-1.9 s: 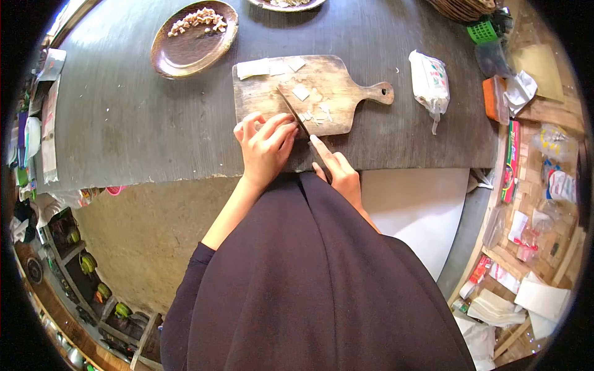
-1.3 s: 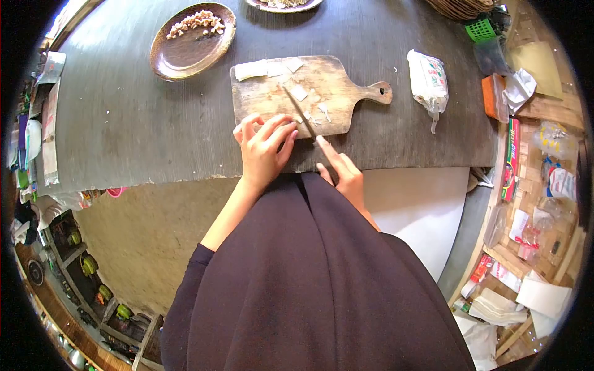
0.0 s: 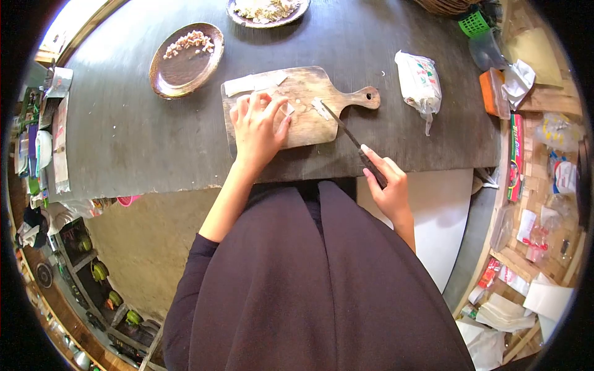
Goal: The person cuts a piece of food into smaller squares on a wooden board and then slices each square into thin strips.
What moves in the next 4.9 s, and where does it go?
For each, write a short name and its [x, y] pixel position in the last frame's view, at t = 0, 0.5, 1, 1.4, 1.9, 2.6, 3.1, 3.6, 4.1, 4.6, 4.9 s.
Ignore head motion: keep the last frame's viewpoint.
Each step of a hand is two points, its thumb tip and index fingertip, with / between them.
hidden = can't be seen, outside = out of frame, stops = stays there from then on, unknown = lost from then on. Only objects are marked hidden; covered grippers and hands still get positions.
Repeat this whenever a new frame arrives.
black-handled kitchen knife: [355, 141] [350, 146] [356, 147] [362, 150] [344, 149] [334, 145] [331, 142] [335, 146] [333, 144] [332, 143] [329, 138]
white square slice of food: [289, 109] [293, 134] [306, 128] [311, 128] stops
left hand: [286, 119]/[284, 100] [286, 142]/[286, 123] [303, 134]/[300, 123] [305, 136]/[303, 127] [305, 137]/[313, 128] stops
right hand: [367, 172]/[364, 147] [362, 178]/[362, 152] [365, 180]/[366, 154] [367, 179]/[372, 153] [354, 181]/[353, 156] [345, 178]/[341, 151] [341, 177]/[337, 149] [343, 180]/[340, 151] [340, 177]/[337, 152] [342, 179]/[338, 151] [339, 169]/[336, 141]

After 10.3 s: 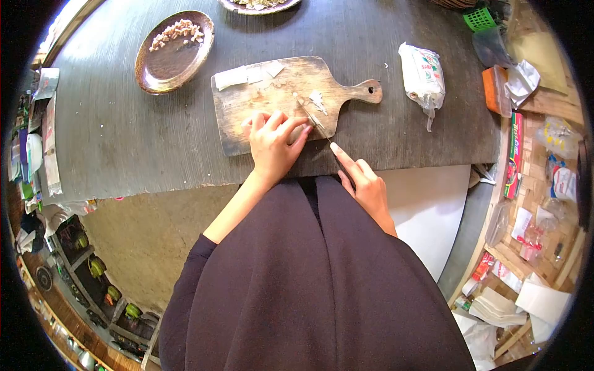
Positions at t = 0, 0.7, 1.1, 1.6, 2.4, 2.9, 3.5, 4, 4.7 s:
black-handled kitchen knife: [328, 137] [326, 139] [322, 133] [320, 133] [320, 137] [318, 136] [315, 133] stops
right hand: [338, 174]/[334, 145] [338, 176]/[333, 148] [332, 167]/[327, 139] [333, 168]/[327, 140] [334, 170]/[326, 143] [332, 170]/[325, 143] [330, 167]/[322, 140] [329, 168]/[322, 142] [325, 167]/[319, 140]

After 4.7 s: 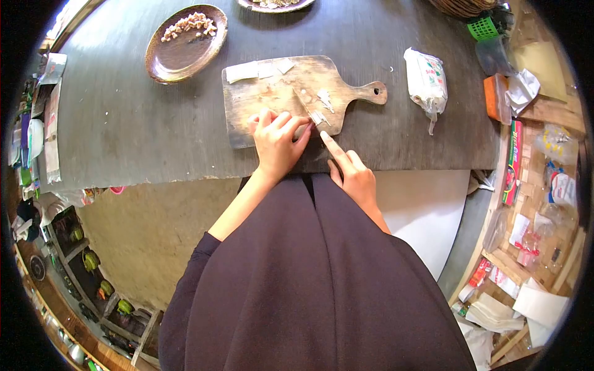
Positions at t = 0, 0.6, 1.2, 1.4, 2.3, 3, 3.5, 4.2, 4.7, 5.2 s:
black-handled kitchen knife: [319, 129] [328, 133] [338, 137] [343, 143] [339, 143] [341, 143] [338, 137] [333, 136] [340, 146] [337, 137]
right hand: [329, 163]/[325, 136] [335, 167]/[333, 138] [345, 171]/[343, 143] [351, 175]/[350, 149] [352, 175]/[347, 150] [354, 174]/[349, 150] [351, 170]/[344, 144] [348, 169]/[341, 144] [353, 178]/[347, 153] [349, 169]/[343, 143]

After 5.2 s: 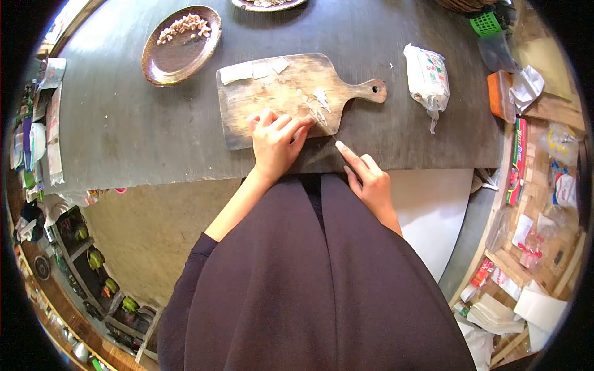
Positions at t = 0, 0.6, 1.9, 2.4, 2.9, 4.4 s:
black-handled kitchen knife: [333, 137] [339, 146] [331, 142] [334, 148] [333, 143] [339, 152]
right hand: [346, 169]/[339, 144] [353, 178]/[345, 154] [346, 174]/[339, 148] [346, 178]/[340, 155] [346, 174]/[340, 149] [350, 183]/[344, 159]

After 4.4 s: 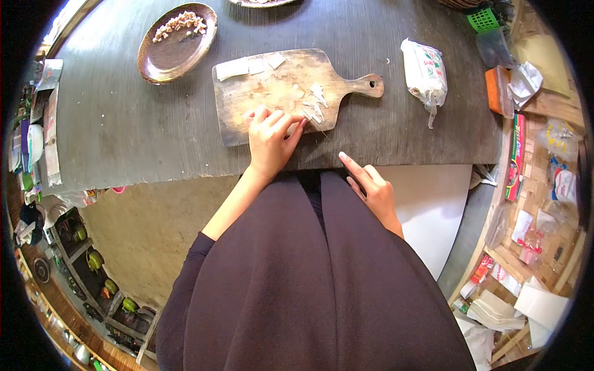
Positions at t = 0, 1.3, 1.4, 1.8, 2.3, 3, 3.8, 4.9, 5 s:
black-handled kitchen knife: [336, 147] [333, 146] [333, 147] [328, 144] [332, 146] [330, 142] [352, 147] [331, 152] [330, 152]
left hand: [302, 124]/[299, 123] [301, 123]/[301, 119] [301, 124]/[301, 120] [301, 124]/[301, 120] [301, 124]/[300, 122] [300, 124]/[298, 123] [295, 117]/[296, 109] [297, 120]/[301, 116] [297, 120]/[301, 116]
right hand: [348, 179]/[341, 154] [344, 177]/[338, 154] [345, 178]/[338, 155] [339, 173]/[334, 148] [345, 176]/[338, 153] [347, 171]/[336, 148] [359, 179]/[359, 154] [342, 192]/[337, 160] [342, 192]/[336, 160]

